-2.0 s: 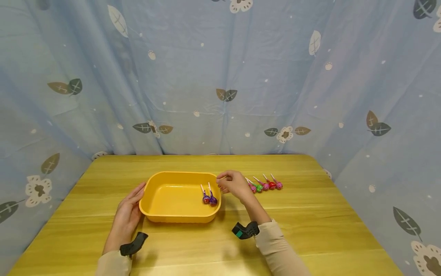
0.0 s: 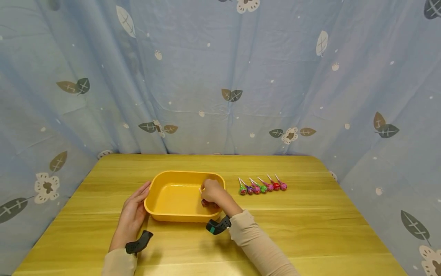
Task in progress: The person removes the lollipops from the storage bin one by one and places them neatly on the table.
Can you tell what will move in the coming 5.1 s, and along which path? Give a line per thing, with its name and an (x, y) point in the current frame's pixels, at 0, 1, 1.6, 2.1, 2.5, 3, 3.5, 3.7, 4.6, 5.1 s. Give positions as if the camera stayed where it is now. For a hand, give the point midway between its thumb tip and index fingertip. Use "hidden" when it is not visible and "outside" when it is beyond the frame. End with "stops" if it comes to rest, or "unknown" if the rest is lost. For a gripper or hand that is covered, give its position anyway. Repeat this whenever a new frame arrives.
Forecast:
purple lollipop: (205, 202) (191, 210) (188, 210) (190, 209) (196, 204) (207, 196) (224, 191) (231, 189) (270, 182) (287, 178)
right hand: (200, 193) (189, 211) (186, 214) (186, 208) (193, 200) (204, 192) (222, 186) (229, 185) (270, 179) (286, 175)

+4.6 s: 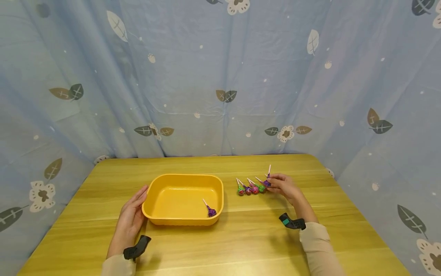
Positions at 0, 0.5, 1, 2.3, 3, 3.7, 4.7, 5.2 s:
purple lollipop: (267, 182) (284, 177) (287, 181) (287, 185) stops
right hand: (267, 178) (283, 173) (286, 178) (286, 180) (287, 177) (285, 180) (287, 177) (271, 171)

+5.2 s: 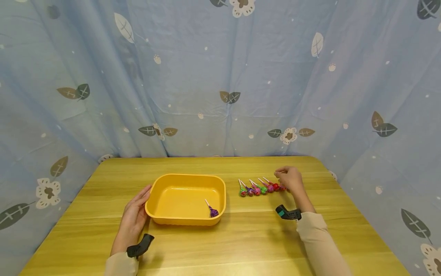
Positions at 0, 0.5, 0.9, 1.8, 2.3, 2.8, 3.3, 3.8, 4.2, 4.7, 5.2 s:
purple lollipop: (213, 212) (213, 212) (213, 212) (211, 213) (195, 215) (192, 217) (196, 215) (209, 206) (226, 202) (245, 202) (263, 205)
right hand: (274, 173) (239, 179) (218, 183) (196, 203) (189, 209) (187, 215) (189, 208) (203, 200) (221, 195) (240, 195) (259, 199)

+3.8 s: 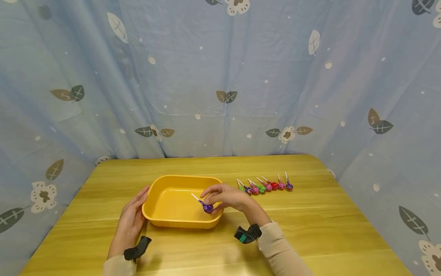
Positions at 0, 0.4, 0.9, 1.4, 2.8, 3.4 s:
purple lollipop: (207, 207) (224, 202) (243, 202) (262, 205) (297, 186) hidden
right hand: (201, 200) (218, 196) (238, 195) (257, 198) (294, 180) unknown

